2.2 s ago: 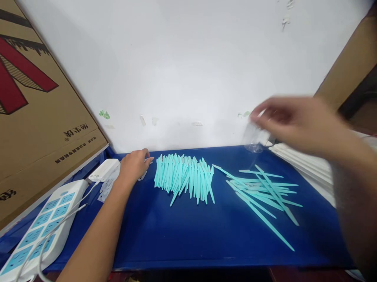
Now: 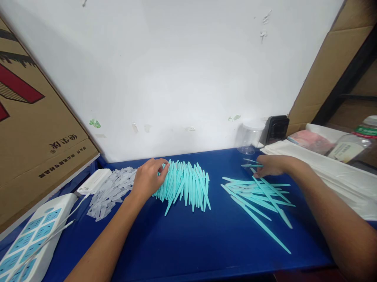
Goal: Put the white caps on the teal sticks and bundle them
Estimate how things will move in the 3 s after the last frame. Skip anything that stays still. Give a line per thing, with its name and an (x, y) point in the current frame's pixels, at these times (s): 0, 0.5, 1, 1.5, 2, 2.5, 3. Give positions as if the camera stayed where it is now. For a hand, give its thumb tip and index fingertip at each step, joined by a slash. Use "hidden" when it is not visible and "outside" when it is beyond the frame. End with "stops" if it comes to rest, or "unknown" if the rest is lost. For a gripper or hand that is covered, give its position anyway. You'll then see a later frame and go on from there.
first bunch of teal sticks: (253, 164) (225, 162) (208, 181) (201, 178) (199, 180) stops
left hand: (168, 166)/(168, 165) (190, 175)/(192, 171) (201, 184)/(203, 187) (198, 178)/(195, 174) (197, 176)/(197, 172) (193, 175)/(193, 177) (197, 176)/(199, 172)
right hand: (255, 175)/(262, 169) (217, 165)/(221, 169) (201, 193)/(205, 197) (202, 180)/(202, 188) (201, 187)/(191, 177) (200, 188)/(198, 201) (200, 187)/(199, 182)

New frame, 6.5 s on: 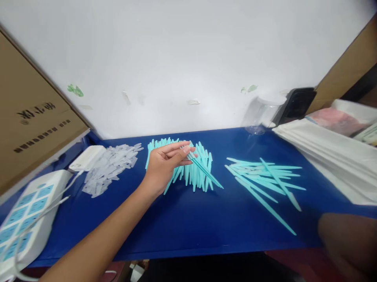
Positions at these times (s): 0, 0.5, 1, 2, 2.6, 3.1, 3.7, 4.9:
first bunch of teal sticks: (203, 168) (201, 169) (196, 164) (189, 163) (187, 161) (185, 158) (186, 160) (190, 178)
capped teal stick: hidden hidden hidden (190, 222) (184, 228) (201, 157) hidden hidden
left hand: (189, 149)/(189, 143) (188, 149)/(189, 143) (179, 144)/(182, 139) (184, 148)/(189, 147) (172, 139)/(177, 139) (178, 143)/(184, 144) (177, 143)/(179, 138) (187, 151)/(188, 144)

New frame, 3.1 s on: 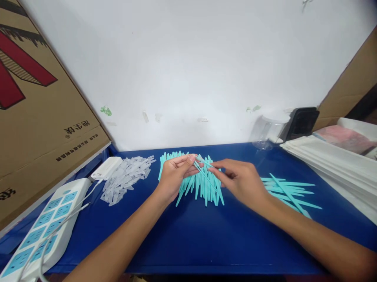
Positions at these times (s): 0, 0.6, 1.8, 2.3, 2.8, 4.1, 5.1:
first bunch of teal sticks: (201, 170) (206, 169) (209, 186) (209, 187) (205, 186) (232, 178) (235, 187)
first bunch of white caps: hidden hidden hidden hidden (184, 155) (169, 157) hidden
left hand: (196, 156)/(199, 157) (194, 155)/(194, 151) (204, 163)/(203, 157) (204, 163)/(208, 165) (183, 148)/(188, 147) (180, 153)/(181, 148) (146, 157)/(144, 159)
right hand: (213, 170)/(208, 167) (206, 182)/(199, 168) (201, 187)/(202, 196) (201, 189)/(202, 199) (202, 193)/(212, 206) (213, 174)/(230, 178) (221, 171)/(232, 180)

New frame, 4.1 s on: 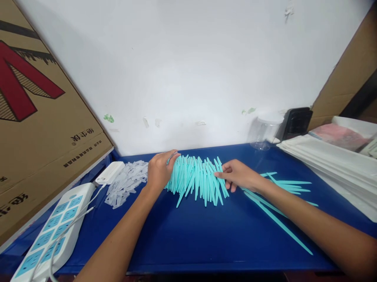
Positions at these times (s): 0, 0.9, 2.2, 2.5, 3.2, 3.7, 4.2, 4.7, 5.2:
first bunch of teal sticks: (222, 177) (230, 187) (231, 183) stops
second bunch of teal sticks: hidden hidden (245, 175) (244, 175) (241, 162) (230, 158) (215, 168) (209, 169) (217, 178)
left hand: (179, 156)/(180, 151) (147, 161)/(145, 163) unknown
right hand: (211, 175)/(228, 178) (219, 172)/(230, 181) (256, 178)/(253, 175) (255, 177)/(254, 177) (248, 163)/(249, 164) (232, 160)/(233, 161) (215, 168)/(215, 175) (214, 177)/(203, 172) (245, 161)/(260, 166)

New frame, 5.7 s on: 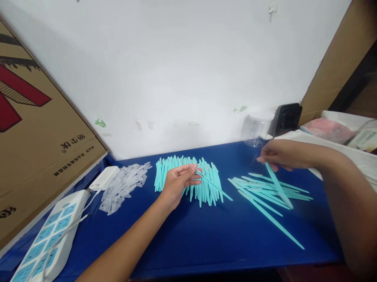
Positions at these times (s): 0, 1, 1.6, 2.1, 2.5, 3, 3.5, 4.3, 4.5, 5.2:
second bunch of teal sticks: (213, 185) (198, 166) (197, 170) (196, 174) (195, 175) (194, 176) (198, 189) (200, 189) stops
left hand: (197, 166)/(199, 167) (181, 156)/(181, 154) (183, 158)/(182, 156) (183, 158)/(183, 156) (184, 158)/(184, 156) (185, 158)/(185, 154) (193, 163)/(192, 158) (206, 182)/(206, 170) (208, 183)/(208, 172) (207, 186)/(208, 175)
right hand: (257, 159)/(274, 168) (210, 170)/(211, 171) (207, 178)/(199, 170) (204, 184)/(194, 167) (203, 186)/(193, 169) (201, 189)/(193, 172) (197, 199)/(198, 200) (196, 203)/(203, 210) (198, 200)/(200, 205) (198, 204)/(201, 207)

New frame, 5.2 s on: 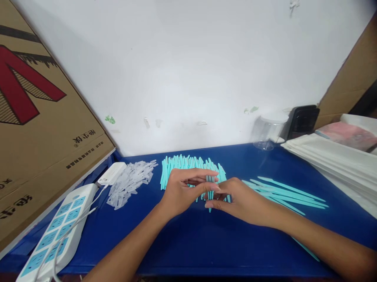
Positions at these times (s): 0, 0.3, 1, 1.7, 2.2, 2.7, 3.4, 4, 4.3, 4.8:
second bunch of teal sticks: (210, 192) (210, 192) (210, 190) (211, 190) (212, 185) (218, 180) (229, 180) (227, 184) stops
second bunch of white caps: hidden hidden hidden hidden hidden (168, 147) (169, 157) (171, 157) (167, 156) hidden
left hand: (218, 188)/(218, 176) (218, 188)/(218, 177) (216, 184)/(216, 171) (208, 171)/(209, 166) (207, 169)/(208, 167) (173, 147)/(170, 144) (175, 155)/(173, 152) (177, 156)/(174, 153) (171, 156)/(168, 154) (145, 168)/(142, 165)
right hand: (206, 206)/(208, 208) (206, 206)/(205, 205) (207, 202)/(209, 205) (207, 197)/(210, 206) (210, 190)/(220, 203) (212, 182)/(218, 193) (218, 176)/(234, 182) (218, 180)/(224, 178) (221, 181)/(224, 178) (226, 173)/(230, 174)

